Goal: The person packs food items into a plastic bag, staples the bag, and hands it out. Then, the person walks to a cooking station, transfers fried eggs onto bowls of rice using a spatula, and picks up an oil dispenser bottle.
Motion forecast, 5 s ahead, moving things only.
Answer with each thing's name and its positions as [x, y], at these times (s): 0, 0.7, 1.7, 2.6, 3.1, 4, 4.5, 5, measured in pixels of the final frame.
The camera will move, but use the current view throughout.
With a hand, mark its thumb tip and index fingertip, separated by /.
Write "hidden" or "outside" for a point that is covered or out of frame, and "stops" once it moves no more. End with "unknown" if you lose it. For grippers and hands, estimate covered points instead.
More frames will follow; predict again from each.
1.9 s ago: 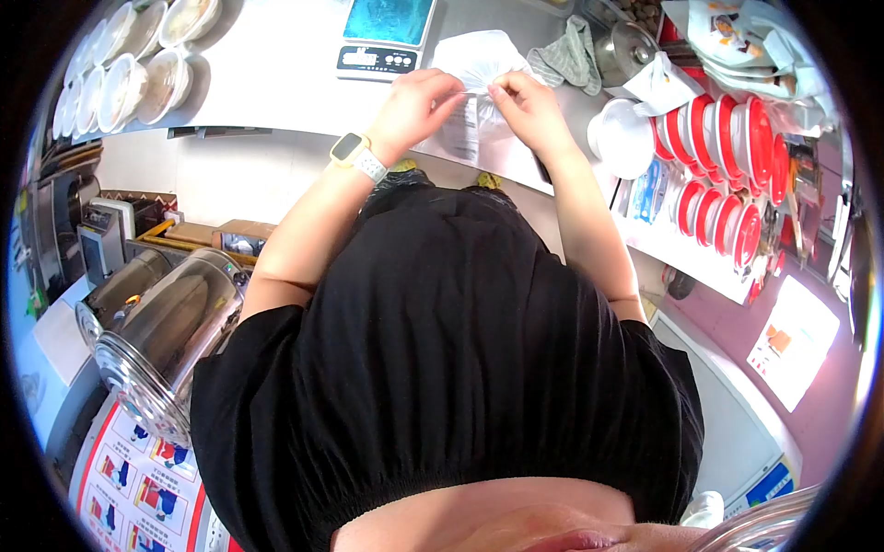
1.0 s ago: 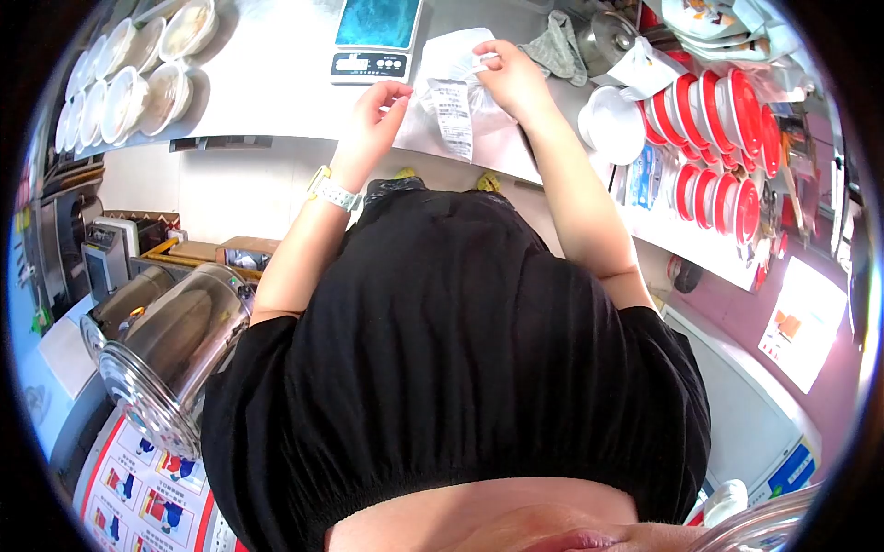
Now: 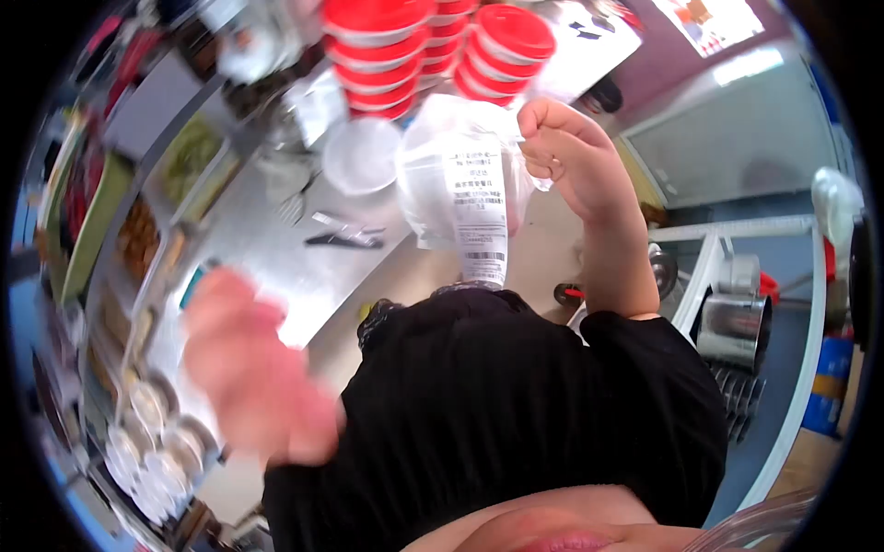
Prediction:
white plastic takeaway bag with receipt: [464, 172] [695, 125] [691, 22] outside outside hidden hidden hidden
left hand: [308, 406]/[308, 384] [641, 75]/[647, 78] [680, 19]/[686, 24] outside outside [639, 12]/[643, 14] [654, 115]/[647, 113] [611, 248]/[605, 258]
right hand: [531, 142]/[525, 135] [715, 124]/[713, 118] [703, 20]/[701, 17] outside outside outside [641, 74]/[641, 78] [580, 191]/[571, 192]

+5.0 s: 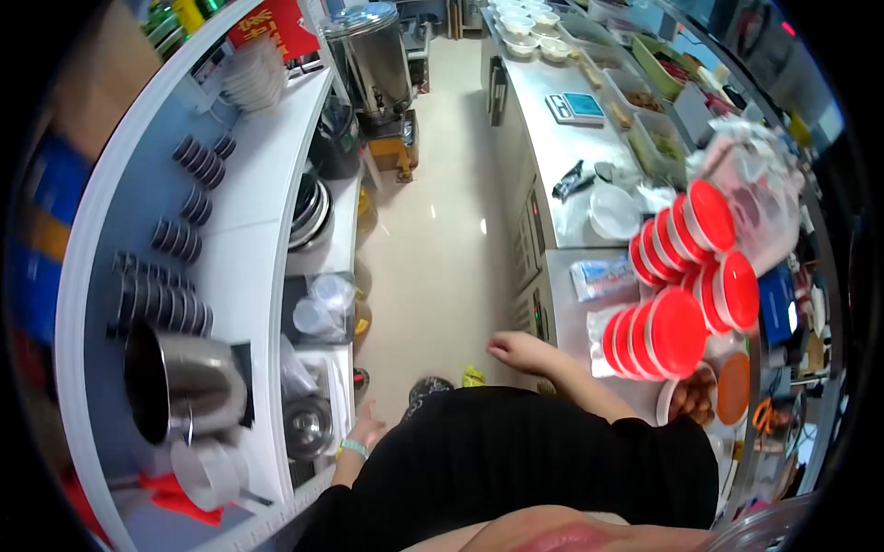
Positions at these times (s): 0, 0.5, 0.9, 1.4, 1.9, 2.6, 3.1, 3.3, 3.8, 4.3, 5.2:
left hand: [377, 416]/[373, 405] [404, 140]/[407, 146] outside outside outside outside outside outside outside outside outside
right hand: [492, 352]/[493, 350] [477, 119]/[476, 126] [493, 50]/[492, 55] outside outside outside outside outside outside outside outside

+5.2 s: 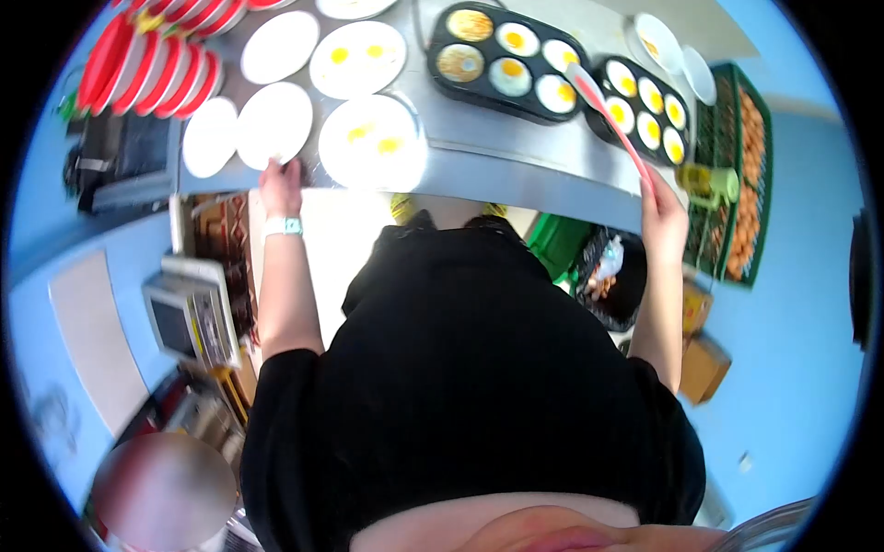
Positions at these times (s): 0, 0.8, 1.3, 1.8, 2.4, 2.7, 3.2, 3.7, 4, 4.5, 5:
pink spatula: [612, 124] [609, 101] [613, 123] [579, 141] [555, 159] [556, 138] [566, 98] [557, 119] [537, 126] [543, 126] [551, 128]
white plastic bowl of rice: [274, 126] [325, 144] [395, 150] [462, 138] [500, 123] [492, 121] [432, 139] [411, 138] [432, 123] [452, 102] [450, 101]
sunny-side-up fried egg: [557, 94] [557, 94] [557, 94] [560, 90] [501, 104] [470, 112] [405, 133] [387, 135] [408, 119] [428, 97] [429, 98]
left hand: [267, 158]/[277, 153] [295, 195]/[291, 173] [348, 195]/[349, 179] [411, 166]/[418, 149] [456, 142]/[461, 131] [446, 141]/[453, 132] [385, 177]/[391, 158] [367, 181]/[371, 161] [388, 160]/[395, 141] [416, 134]/[419, 125] [416, 134]/[419, 125]
right hand: [645, 183]/[647, 166] [641, 149]/[642, 142] [640, 153]/[643, 147] [596, 178]/[586, 175] [594, 196]/[580, 188] [601, 191]/[600, 178] [602, 146]/[601, 129] [594, 154]/[586, 152] [554, 160]/[543, 154] [564, 165]/[554, 157] [574, 173]/[564, 161]

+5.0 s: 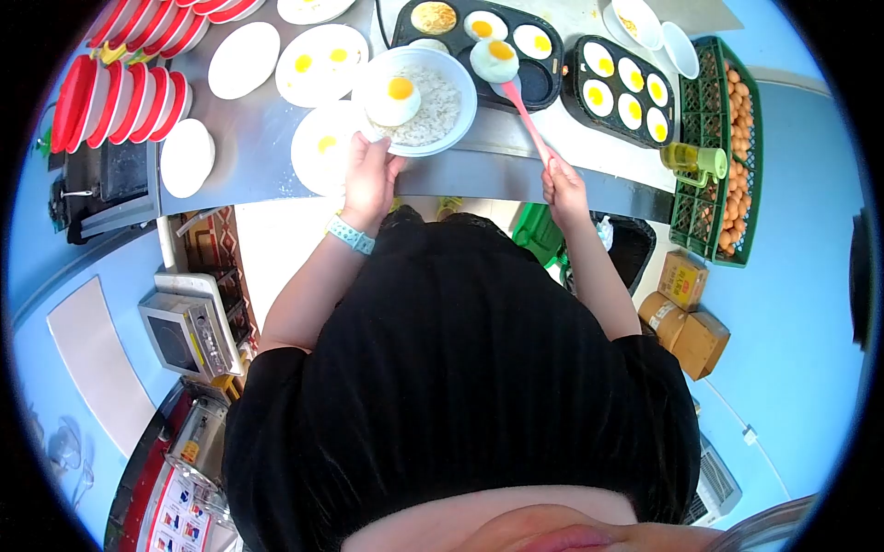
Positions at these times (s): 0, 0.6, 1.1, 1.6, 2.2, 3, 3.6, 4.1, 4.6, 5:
pink spatula: [525, 117] [483, 149] [500, 90] [461, 89] [472, 59] [461, 68] [444, 103] [515, 108] [492, 122] [480, 30]
white plastic bowl of rice: [414, 102] [419, 93] [409, 107] [373, 123] [240, 182] [246, 160] [248, 152] stops
sunny-side-up fried egg: [394, 99] [397, 91] [385, 104] [346, 123] [224, 193] [229, 172] [232, 164] stops
sunny-side-up fried egg: [495, 59] [452, 82] [440, 93] [398, 110] [251, 163] [252, 142] [252, 132] stops
browned fried egg: [426, 56] [426, 56] [426, 56] [426, 56] [426, 56] [426, 56] [427, 55] [502, 58] [481, 67] [477, 66]
left hand: [382, 140]/[384, 130] [387, 134]/[386, 125] [372, 153]/[373, 136] [340, 175]/[336, 157] [240, 226]/[233, 215] [249, 201]/[253, 197] [254, 216]/[265, 213] [259, 208]/[272, 208] [274, 198]/[285, 199] [270, 204]/[283, 205]
right hand: [551, 162]/[541, 150] [549, 182]/[535, 171] [561, 151]/[556, 129] [533, 156]/[519, 129] [528, 102]/[522, 84] [508, 114]/[507, 94] [467, 139]/[458, 138] [520, 160]/[524, 148] [513, 172]/[520, 155] [516, 76]/[512, 55]

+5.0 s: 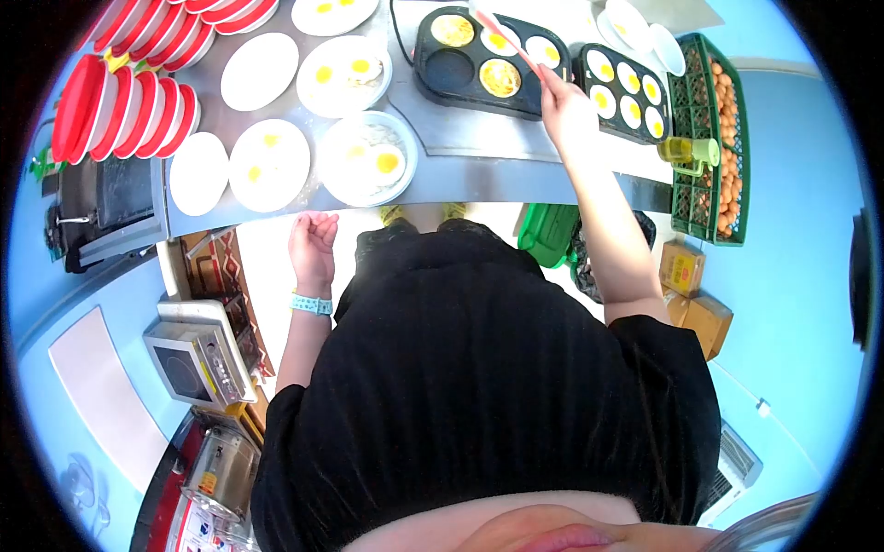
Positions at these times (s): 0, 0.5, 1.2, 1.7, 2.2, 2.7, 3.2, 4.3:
pink spatula: [511, 44] [509, 44] [498, 57] [474, 68] [484, 100] [473, 68] [495, 100] [594, 131]
browned fried egg: [452, 30] [452, 30] [452, 26] [452, 27] [455, 34] [454, 24] [479, 37] [542, 88]
left hand: [301, 217]/[316, 216] [295, 231]/[308, 227] [288, 232]/[300, 229] [291, 233]/[303, 231] [294, 234]/[307, 232] [295, 233]/[307, 233] [294, 233]/[307, 235] [270, 232]/[275, 223]
right hand: [545, 86]/[540, 67] [545, 75]/[540, 63] [517, 88]/[514, 82] [496, 93]/[481, 101] [501, 143]/[493, 131] [485, 90]/[475, 89] [506, 137]/[500, 123] [606, 168]/[596, 153]

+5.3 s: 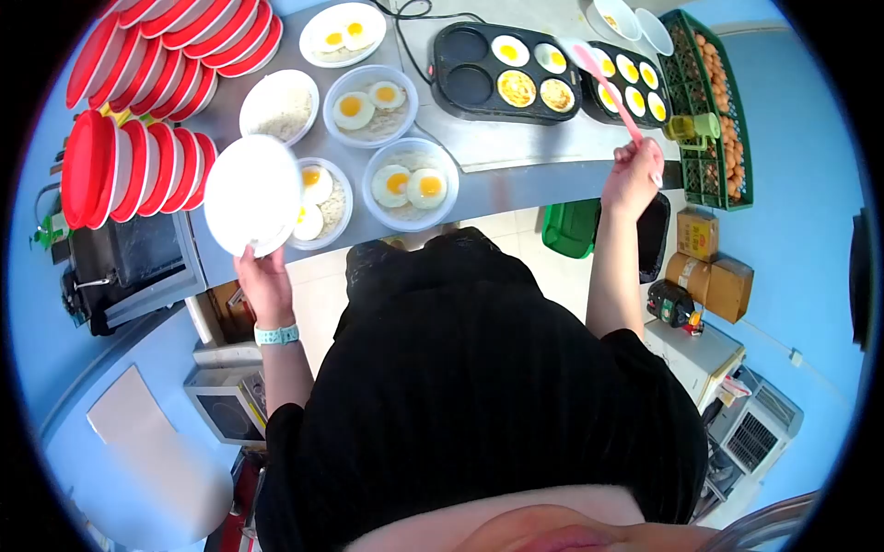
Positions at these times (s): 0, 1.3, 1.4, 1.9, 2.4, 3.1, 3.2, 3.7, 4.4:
pink spatula: [612, 94] [547, 101] [540, 102] [541, 109] [536, 121] [619, 83] [605, 82] [601, 81] [572, 103]
white plastic bowl of rice: [253, 196] [417, 146] [420, 141] [451, 105] [483, 95] [442, 118] [433, 129] [427, 145] [451, 116]
sunny-side-up fried egg: [510, 51] [510, 51] [510, 48] [513, 57] [471, 79] [420, 106] [410, 118] [407, 133] [429, 105]
left hand: [245, 246]/[244, 225] [384, 184]/[388, 165] [385, 179]/[390, 162] [417, 133]/[423, 124] [450, 118]/[455, 109] [407, 153]/[411, 135] [400, 165]/[405, 145] [393, 184]/[396, 162] [417, 151]/[423, 133]
right hand: [649, 143]/[639, 138] [575, 138]/[565, 128] [562, 135]/[553, 126] [559, 142]/[548, 132] [581, 158]/[564, 149] [648, 131]/[648, 118] [636, 124]/[635, 114] [630, 117]/[628, 108] [585, 136]/[575, 128]

